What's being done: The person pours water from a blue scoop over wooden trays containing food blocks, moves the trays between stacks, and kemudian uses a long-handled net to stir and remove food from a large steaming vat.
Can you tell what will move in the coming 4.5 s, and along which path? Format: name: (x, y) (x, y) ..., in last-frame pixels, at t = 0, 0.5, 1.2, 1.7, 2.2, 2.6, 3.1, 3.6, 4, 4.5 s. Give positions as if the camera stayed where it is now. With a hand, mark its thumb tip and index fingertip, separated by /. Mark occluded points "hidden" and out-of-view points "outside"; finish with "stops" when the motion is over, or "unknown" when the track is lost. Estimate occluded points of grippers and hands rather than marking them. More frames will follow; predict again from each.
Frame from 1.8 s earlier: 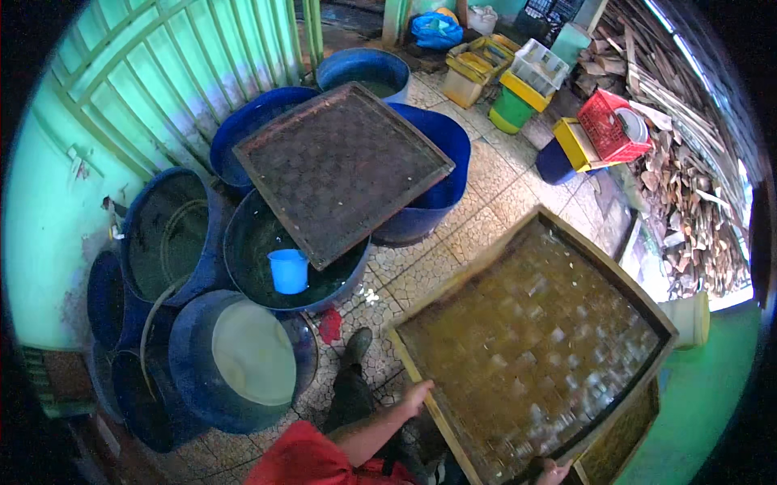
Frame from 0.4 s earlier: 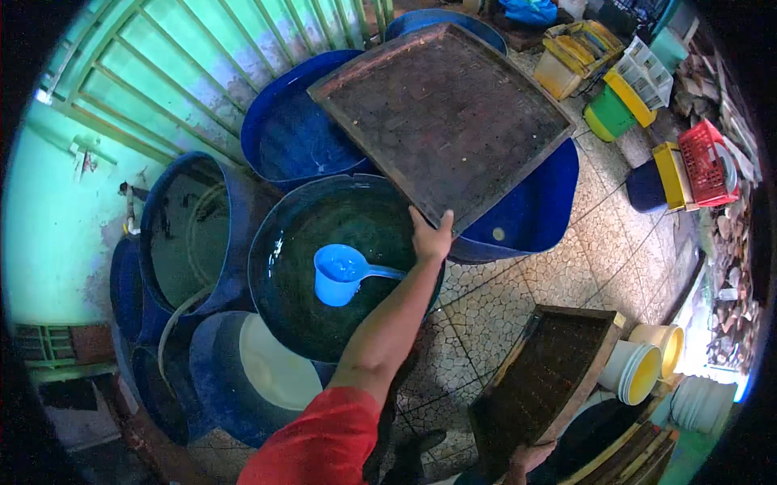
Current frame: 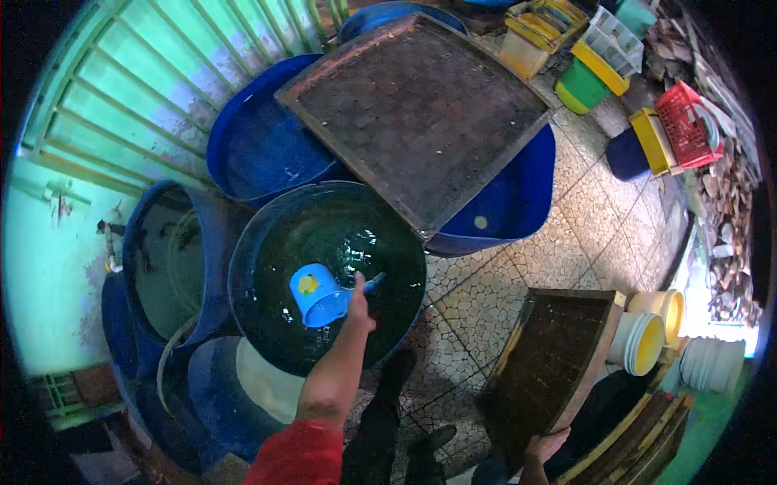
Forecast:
wet brown woven tray with wooden frame: (552, 370) (547, 368) (565, 368) (578, 379) (592, 373) (585, 369) (566, 376) (563, 370) (571, 370) (584, 360)
blue plastic water scoop: (321, 295) (297, 268) (338, 310) (531, 377) (534, 402) (474, 380) (281, 290) (305, 324) (447, 371) (550, 313)
left hand: (354, 279)/(366, 291) (309, 301)/(297, 293) (326, 357)/(320, 360) (501, 426)/(502, 411) (511, 451)/(515, 443) (457, 426)/(457, 419) (283, 328)/(277, 321) (305, 364)/(308, 371) (432, 421)/(432, 421) (542, 348)/(533, 339)
right hand: (541, 430)/(570, 423) (540, 433)/(567, 426) (547, 425)/(573, 421) (559, 407)/(587, 389) (570, 407)/(585, 390) (567, 406)/(593, 391) (567, 410)/(595, 393) (566, 409)/(594, 392) (567, 414)/(591, 394) (558, 412)/(581, 391)

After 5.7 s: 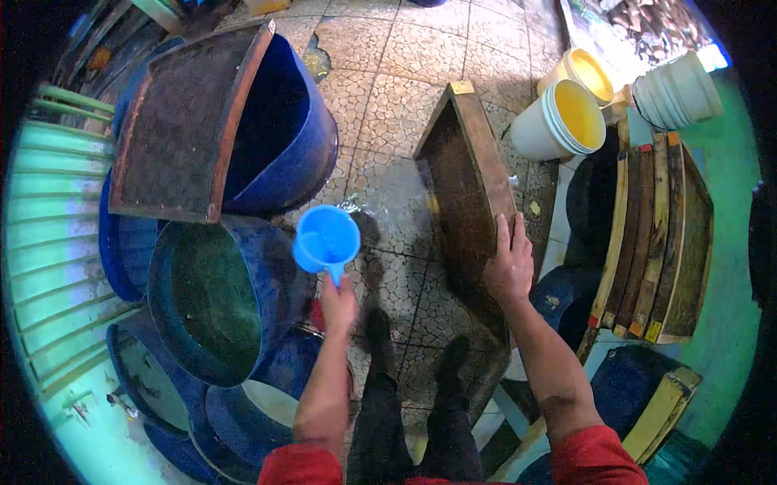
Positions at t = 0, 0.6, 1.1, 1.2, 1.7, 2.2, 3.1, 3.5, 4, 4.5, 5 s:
wet brown woven tray with wooden frame: (467, 200) (456, 219) (456, 219) (456, 219) (487, 212) (477, 211) (482, 249) (683, 201) (705, 211) (682, 263) (700, 261)
blue plastic water scoop: (325, 239) (216, 330) (227, 323) (261, 325) (452, 297) (213, 336) (220, 299) stops
left hand: (343, 276)/(339, 276) (232, 338)/(230, 341) (251, 366)/(253, 371) (282, 374)/(279, 376) (455, 366)/(439, 359) (229, 374)/(236, 375) (384, 402)/(400, 389) (491, 312)/(503, 299) (649, 180)/(644, 177) (656, 209)/(650, 198) (670, 197)/(649, 185)
right hand: (503, 254)/(506, 216) (494, 252)/(508, 216) (494, 252)/(502, 214) (495, 254)/(501, 215) (508, 312)/(511, 285) (487, 310)/(517, 281) (527, 263)/(546, 251) (716, 368)/(742, 320) (677, 318)/(672, 316) (652, 339)/(652, 348) (674, 327)/(679, 332)

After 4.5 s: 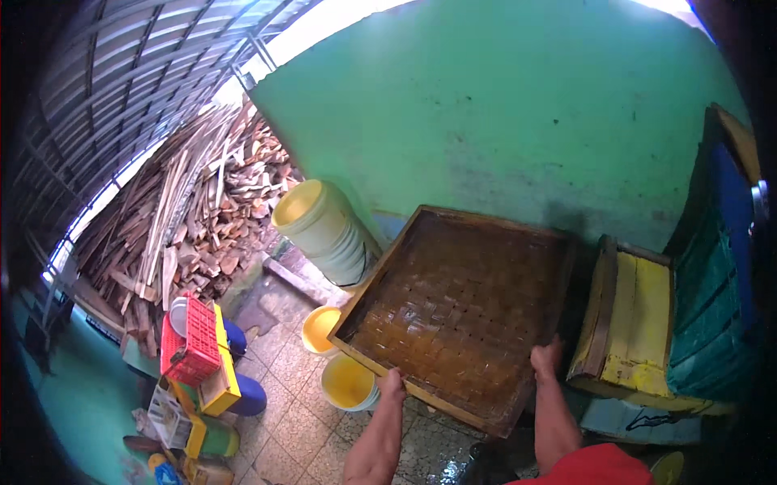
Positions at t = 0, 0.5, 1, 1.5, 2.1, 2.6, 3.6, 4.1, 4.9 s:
left hand: (400, 370)/(394, 368) (379, 377)/(377, 381) outside outside outside outside unknown
right hand: (540, 348)/(556, 333) (524, 333)/(534, 314) (334, 414)/(339, 411) (290, 404)/(295, 401) (208, 481)/(210, 481) outside outside unknown

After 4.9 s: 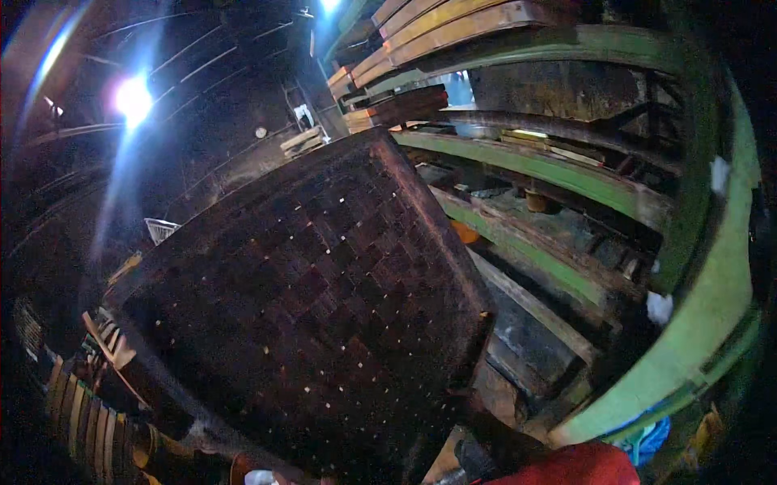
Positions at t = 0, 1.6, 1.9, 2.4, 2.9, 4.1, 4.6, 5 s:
dark woven tray with wooden frame: (310, 315) (551, 248) (551, 248) hidden hidden hidden hidden hidden
left hand: (325, 469)/(278, 460) (469, 185)/(473, 186) (414, 215)/(418, 212) (372, 207)/(373, 209) (329, 238)/(327, 240) (357, 174)/(357, 174) (357, 197)/(356, 198) (384, 167)/(385, 168)
right hand: (458, 387)/(446, 389) (527, 246)/(536, 261) (492, 227)/(506, 235) (430, 228)/(444, 228) (387, 224)/(393, 221) (378, 185)/(380, 184) (406, 179)/(409, 180) (404, 196)/(405, 198)

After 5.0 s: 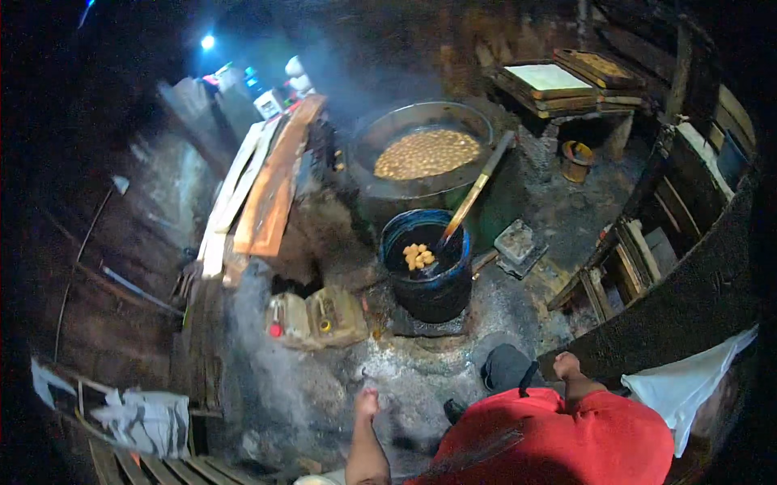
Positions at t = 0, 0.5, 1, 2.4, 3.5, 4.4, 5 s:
long-handled wire net: (454, 224) (454, 224) (454, 224) (460, 106) (580, 50) (510, 56) (454, 133)
left hand: (372, 395)/(375, 393) (469, 284)/(464, 284) (473, 208)/(477, 219) (498, 118)/(500, 120) (583, 73)/(584, 74) (539, 78)/(538, 83) (493, 132)/(491, 147)
right hand: (552, 361)/(553, 359) (545, 325)/(545, 323) (513, 199)/(512, 191) (537, 126)/(530, 128) (587, 93)/(586, 95) (560, 94)/(552, 95) (507, 138)/(508, 138)

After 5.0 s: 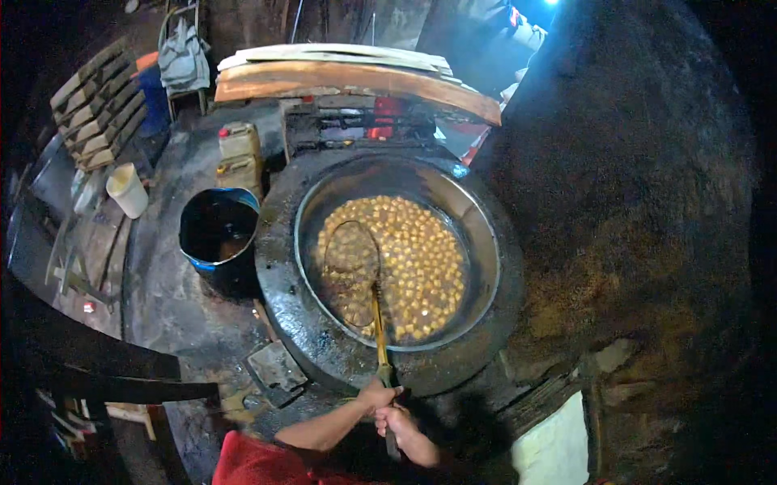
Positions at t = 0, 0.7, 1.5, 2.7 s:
long-handled wire net: (376, 303) (454, 273) (374, 317) (424, 308)
left hand: (409, 389)/(390, 381) (465, 333)/(461, 341) (401, 409)/(384, 407) (429, 384)/(420, 386)
right hand: (382, 408)/(384, 411) (435, 349)/(443, 344) (380, 434)/(386, 423) (409, 403)/(420, 387)

